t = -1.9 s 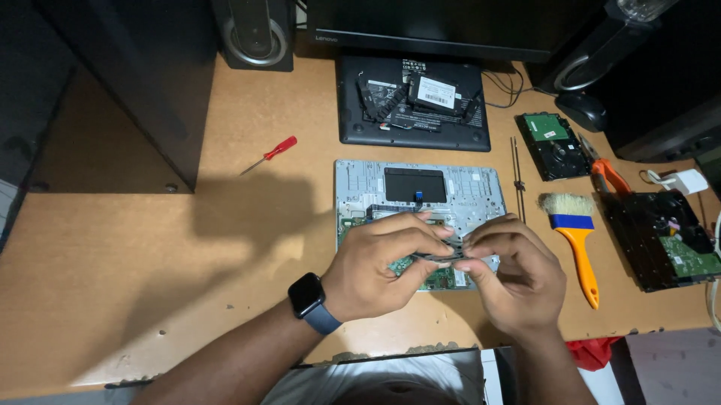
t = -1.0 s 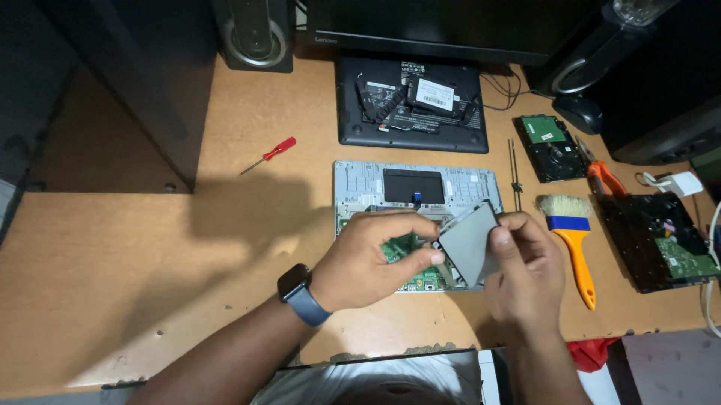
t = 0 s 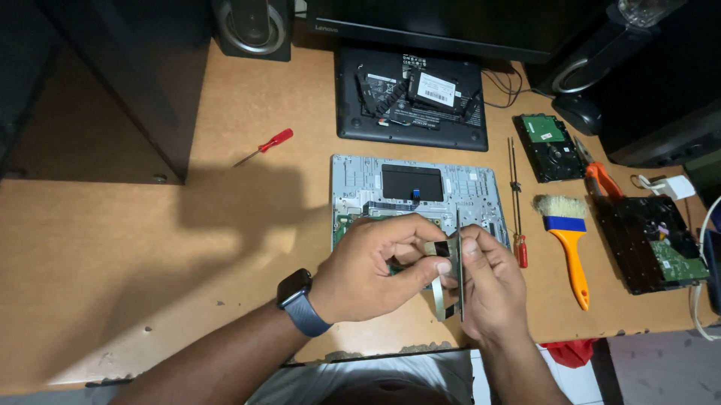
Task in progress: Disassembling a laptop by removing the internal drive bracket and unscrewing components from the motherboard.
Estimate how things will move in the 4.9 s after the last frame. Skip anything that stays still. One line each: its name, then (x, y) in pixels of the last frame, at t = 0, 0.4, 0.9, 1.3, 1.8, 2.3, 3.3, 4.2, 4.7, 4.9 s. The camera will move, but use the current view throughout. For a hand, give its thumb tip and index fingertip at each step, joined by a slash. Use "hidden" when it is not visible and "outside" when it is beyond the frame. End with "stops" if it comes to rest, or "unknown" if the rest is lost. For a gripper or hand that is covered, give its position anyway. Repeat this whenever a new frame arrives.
silver metal bracket with grey plate: (455, 264) (455, 265) (461, 260) (442, 275) (453, 255) (664, 205) (424, 78) (432, 79) stops
left hand: (442, 265)/(441, 250) (441, 262)/(439, 249) (423, 219)/(439, 232) (430, 250)/(439, 266) (436, 260)/(433, 256) (385, 179)/(346, 175) (353, 199)/(359, 188) (334, 223)/(338, 214) (345, 208)/(335, 216) (346, 210)/(342, 212)
right hand: (467, 240)/(454, 253) (464, 240)/(455, 252) (470, 235)/(458, 251) (456, 241)/(450, 243) (468, 258)/(459, 247) (651, 231)/(652, 234) (435, 93)/(424, 74) (491, 200)/(483, 163) (526, 245)/(533, 241) (521, 245)/(533, 239)

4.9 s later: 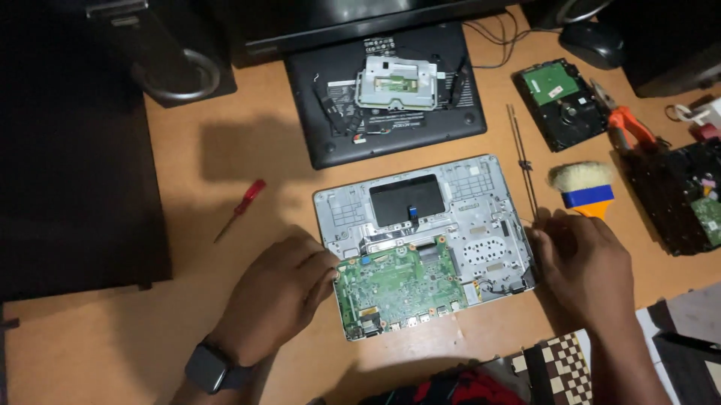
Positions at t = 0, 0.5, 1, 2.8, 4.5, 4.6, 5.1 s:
long red-handled screwdriver: (530, 183) (555, 188) (498, 253) hidden hidden hidden hidden
left hand: (336, 274)/(334, 270) (334, 271)/(336, 265) (343, 274)/(354, 254) (351, 255)/(364, 254) (357, 263)/(363, 257) (350, 261)/(361, 257) (347, 264)/(364, 258)
right hand: (538, 236)/(552, 224) (563, 247)/(574, 239) (559, 294)/(571, 273) unknown

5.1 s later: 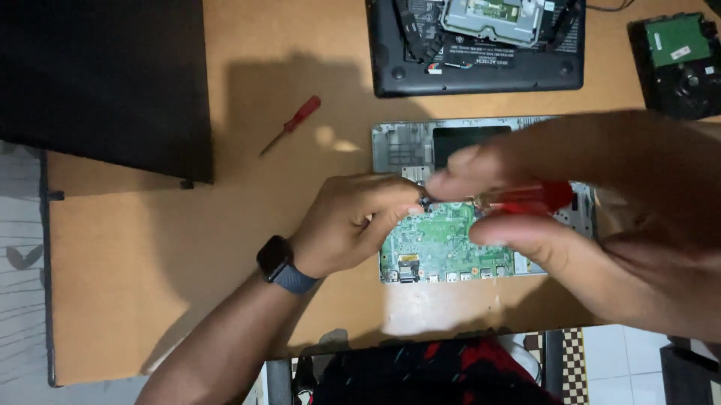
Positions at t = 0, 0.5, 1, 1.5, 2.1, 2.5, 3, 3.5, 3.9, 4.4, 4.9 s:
long red-handled screwdriver: hidden (485, 180) (503, 176) (585, 162) (583, 142) (593, 137) (626, 126) (607, 114) (601, 108) (612, 133) (604, 165)
left hand: (416, 207)/(429, 205) (420, 202)/(424, 206) (434, 207)/(431, 203) (412, 204)/(415, 209) (469, 200)/(467, 198) (502, 190)/(505, 176) (509, 201)/(510, 207) (501, 184)/(502, 198) (496, 180)/(498, 197) (501, 183)/(496, 200) (497, 194)/(482, 204)

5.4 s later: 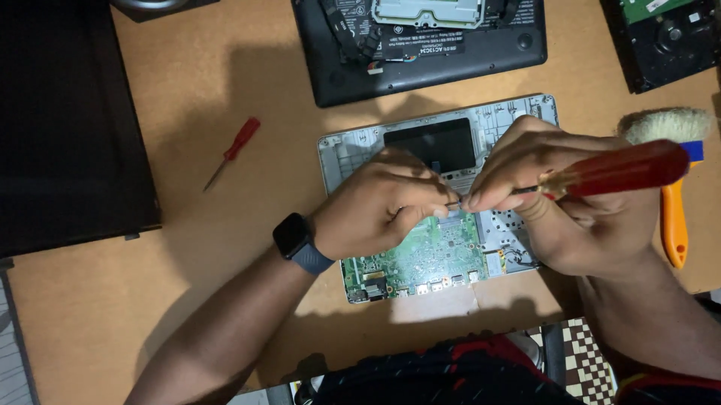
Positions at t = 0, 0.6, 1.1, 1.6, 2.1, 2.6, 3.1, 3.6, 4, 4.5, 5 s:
long red-handled screwdriver: (541, 188) (536, 204) (547, 187) (544, 191) (547, 217) (549, 225) (558, 226) (548, 215) (560, 214) (573, 204) (599, 194)
left hand: (432, 199)/(450, 213) (447, 211)/(442, 216) (453, 207)/(454, 217) (440, 201)/(458, 212) (460, 224)/(451, 214) (457, 220)/(457, 216) (455, 213)/(453, 219) (454, 209)/(441, 221) (453, 217)/(461, 218) (423, 203)/(444, 194) (423, 192)/(422, 202)
right hand: (496, 197)/(477, 203) (573, 199)/(478, 210) (492, 204)/(476, 179) (618, 197)/(493, 187) (578, 210)/(479, 219) (580, 216)/(480, 219) (472, 242)/(481, 215) (549, 215)/(476, 198) (524, 223)/(493, 217) (525, 212)/(519, 194) (579, 194)/(568, 185)

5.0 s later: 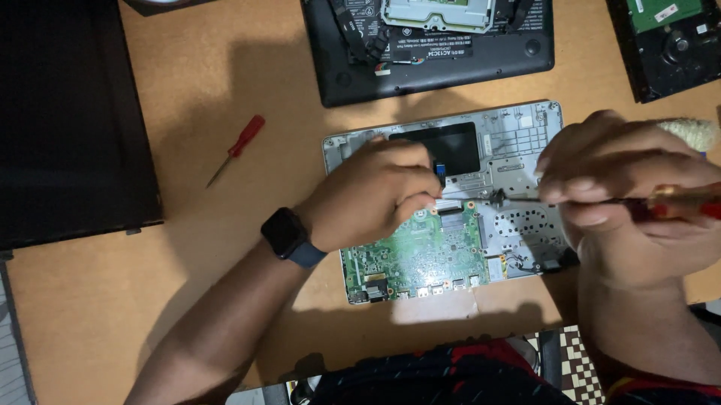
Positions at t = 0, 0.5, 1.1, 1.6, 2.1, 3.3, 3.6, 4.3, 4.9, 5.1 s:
long red-handled screwdriver: (608, 201) (581, 157) (598, 156) (609, 213) (607, 209) (604, 202) (594, 187) (608, 202) (607, 207) (606, 227)
left hand: (428, 194)/(427, 204) (462, 187)/(476, 188) (455, 202)/(479, 194) (490, 214)/(495, 214) (488, 207)/(488, 218) (489, 211)/(483, 223) (481, 196)/(487, 209) (480, 198)/(488, 213) (481, 199)/(491, 213) (476, 199)/(479, 213)
right hand: (588, 201)/(578, 191) (551, 170)/(557, 149) (573, 165)/(576, 147) (584, 223)/(598, 200) (585, 213)/(603, 200) (611, 226)/(549, 213) (600, 196)/(554, 184) (585, 212)/(567, 197) (580, 225)/(578, 203) (566, 229)/(571, 220)

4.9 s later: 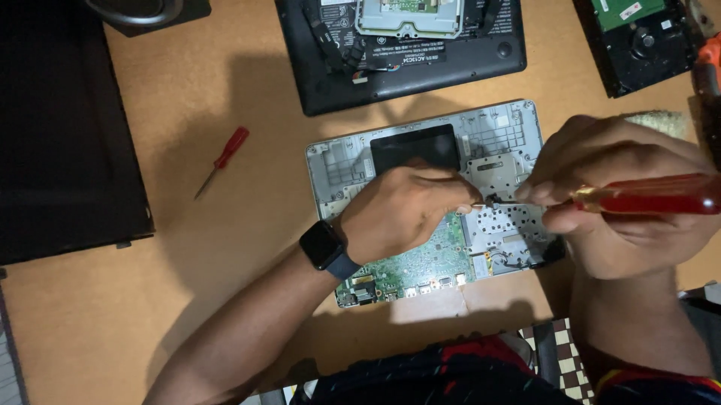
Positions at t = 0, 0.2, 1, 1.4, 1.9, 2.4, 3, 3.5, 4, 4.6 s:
long red-handled screwdriver: (575, 199) (574, 218) (564, 180) (574, 206) (578, 197) (584, 185) (611, 176) (624, 155) (601, 155) (610, 189)
left hand: (461, 197)/(472, 210) (457, 197)/(460, 211) (476, 207)/(469, 208) (473, 207)/(486, 210) (479, 205)/(484, 206) (484, 212)/(482, 198) (457, 204)/(460, 198) (429, 160)/(442, 160) (495, 201)/(509, 194) (484, 212)/(492, 212)
right hand: (550, 217)/(548, 197) (537, 222)/(542, 213) (528, 203)/(526, 191) (557, 176)/(559, 180) (622, 199)/(570, 190) (521, 203)/(537, 180) (576, 190)/(580, 162) (645, 152)/(652, 108) (571, 173)/(575, 142) (555, 196)/(567, 182)

